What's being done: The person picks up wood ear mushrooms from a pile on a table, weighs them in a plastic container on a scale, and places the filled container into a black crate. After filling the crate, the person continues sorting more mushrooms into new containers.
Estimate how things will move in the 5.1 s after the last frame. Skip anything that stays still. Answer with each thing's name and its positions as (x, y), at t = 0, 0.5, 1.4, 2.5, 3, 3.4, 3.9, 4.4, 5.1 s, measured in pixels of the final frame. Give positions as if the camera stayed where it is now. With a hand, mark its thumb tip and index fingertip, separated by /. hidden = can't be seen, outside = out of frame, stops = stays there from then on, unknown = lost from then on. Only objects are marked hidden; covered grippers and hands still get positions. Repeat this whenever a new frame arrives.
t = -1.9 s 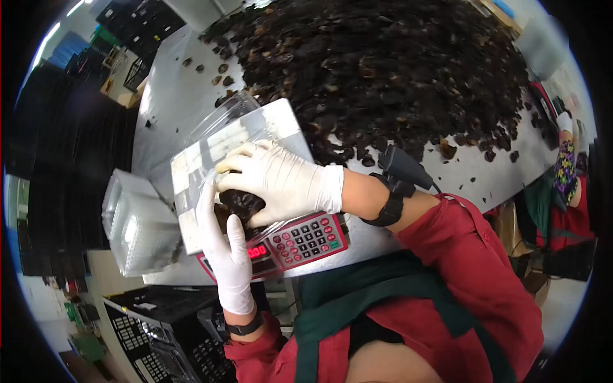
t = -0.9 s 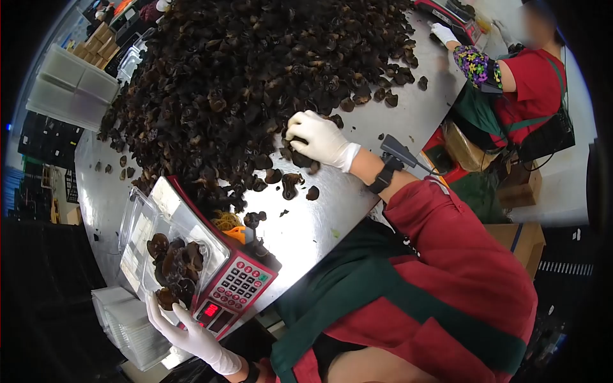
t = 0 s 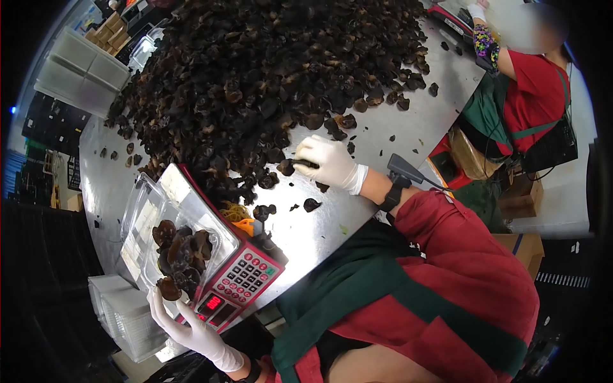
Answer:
handful of wood ear mushrooms: (306, 164) (312, 157) (170, 266) (187, 248) (187, 248) (187, 248) (187, 248) (187, 248) hidden
handful of wood ear mushrooms: hidden hidden hidden (339, 135) (339, 135) (343, 144) (337, 148) (312, 126) (181, 226)
left hand: (174, 303)/(154, 290) (174, 305)/(154, 291) (148, 298)/(132, 279) (167, 290)/(132, 253) (150, 305)/(130, 289) (161, 287)/(157, 277) (173, 293)/(155, 273) (170, 304)/(150, 290) (190, 301)/(181, 289)
right hand: (297, 168)/(300, 159) (314, 161)/(306, 156) (172, 286)/(153, 270) (404, 167)/(404, 167) (331, 146)/(323, 124) (352, 146)/(342, 136) (331, 152)/(333, 141) (310, 132)/(314, 122) (150, 218)/(157, 231)

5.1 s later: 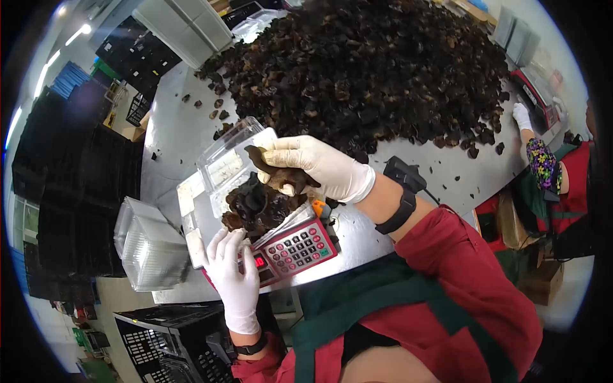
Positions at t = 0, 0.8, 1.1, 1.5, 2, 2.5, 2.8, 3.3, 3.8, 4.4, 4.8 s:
handful of wood ear mushrooms: (283, 174) (252, 155) (269, 190) (269, 190) hidden hidden hidden hidden hidden hidden hidden
left hand: (243, 249)/(243, 234) (219, 230)/(213, 215) (221, 254)/(213, 244) (364, 254)/(367, 235) (283, 205)/(277, 194) (304, 211)/(311, 213) (387, 238)/(387, 234) (388, 249)/(398, 239) (388, 244)/(397, 238) (398, 248)/(410, 241) (396, 249)/(406, 239)
right hand: (264, 154)/(259, 169) (250, 155)/(254, 150) (265, 156)/(268, 146) (362, 243)/(356, 238) (487, 220)/(490, 220) (402, 227)/(401, 212) (391, 247)/(386, 232) (489, 241)/(495, 233) (473, 223)/(474, 216) (454, 208)/(453, 211) (412, 173)/(413, 170)

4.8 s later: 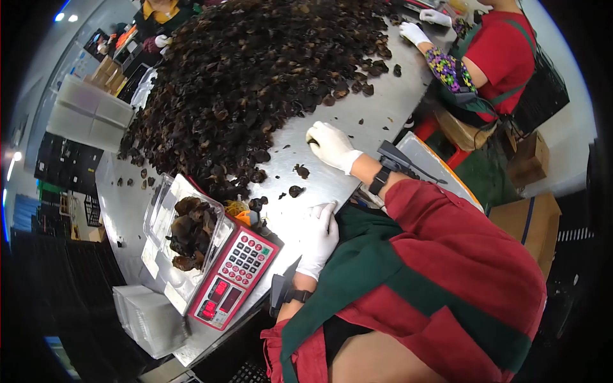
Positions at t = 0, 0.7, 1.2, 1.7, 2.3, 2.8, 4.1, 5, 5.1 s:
handful of wood ear mushrooms: hidden hidden hidden hidden hidden (247, 143) (267, 172) (192, 219) (189, 220)
left hand: (330, 216)/(333, 203) (329, 221)/(334, 205) (332, 224)/(335, 205) (331, 224)/(333, 205) (330, 225)/(334, 207) (333, 226)/(336, 208) (266, 175)/(243, 166) (179, 262)/(165, 247) (178, 263)/(162, 248)
right hand: (312, 143)/(311, 139) (314, 150)/(312, 134) (296, 164)/(290, 152) (297, 162)/(291, 153) (282, 150)/(277, 143) (243, 150)/(242, 144) (251, 163)/(252, 168) (189, 216)/(184, 210) (186, 214)/(179, 206)

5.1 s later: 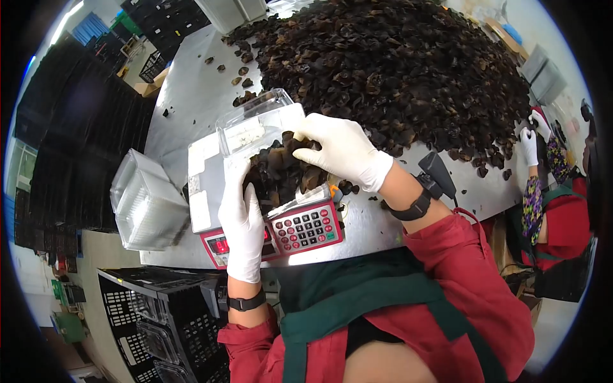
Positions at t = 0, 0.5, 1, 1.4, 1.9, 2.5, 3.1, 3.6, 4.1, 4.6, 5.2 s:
left hand: (250, 189)/(248, 163) (258, 189)/(235, 159) (217, 199)/(204, 175) (169, 207)/(150, 188) (256, 202)/(256, 185) (245, 188)/(241, 174) (248, 187)/(240, 162) (242, 178)/(240, 172) (236, 181)/(233, 171) (288, 157)/(284, 147) (261, 168)/(256, 163)
right hand: (302, 152)/(300, 138) (288, 157)/(283, 146) (436, 174)/(438, 173) (475, 207)/(470, 203) (324, 117)/(309, 109) (289, 123)/(279, 119) (337, 144)/(328, 139) (373, 156)/(365, 153) (317, 138)/(309, 128) (300, 135)/(296, 125) (295, 149)/(284, 137)

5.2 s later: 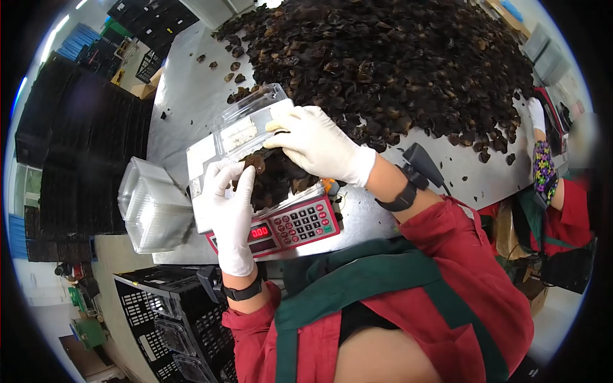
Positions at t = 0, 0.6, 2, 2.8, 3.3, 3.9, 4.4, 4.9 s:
clear plastic clamshell container: (268, 158) (268, 158) (255, 156) (266, 162) (266, 162) (263, 158) (272, 176) (278, 175)
left hand: (251, 174)/(247, 170) (334, 253)/(340, 245) (208, 159)/(187, 139) (199, 164)/(187, 146) (176, 180)/(160, 161) (214, 150)/(194, 139) (246, 228)/(222, 202) (260, 223)/(235, 200)
right hand: (283, 152)/(271, 141) (452, 207)/(452, 208) (336, 137)/(332, 127) (384, 199)/(381, 182) (343, 139)/(330, 126) (298, 157)/(291, 146) (323, 158)/(310, 142) (332, 170)/(313, 148)

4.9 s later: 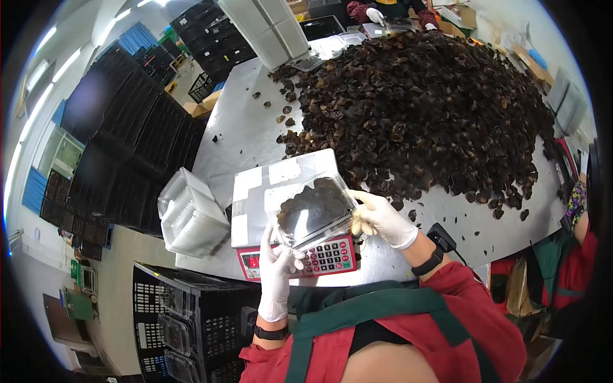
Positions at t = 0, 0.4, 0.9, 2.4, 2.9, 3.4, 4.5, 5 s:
clear plastic clamshell container: (312, 211) (312, 235) (164, 353) hidden hidden hidden hidden hidden
clear plastic clamshell container: hidden hidden hidden hidden hidden (156, 160) (309, 194) (309, 194)
left hand: (291, 246)/(272, 224) (254, 277)/(241, 252) (156, 371)/(146, 357) (155, 243)/(152, 231) unknown
right hand: (357, 213)/(345, 193) (356, 227)/(337, 205) (271, 273)/(266, 254) (395, 248)/(387, 244) unknown

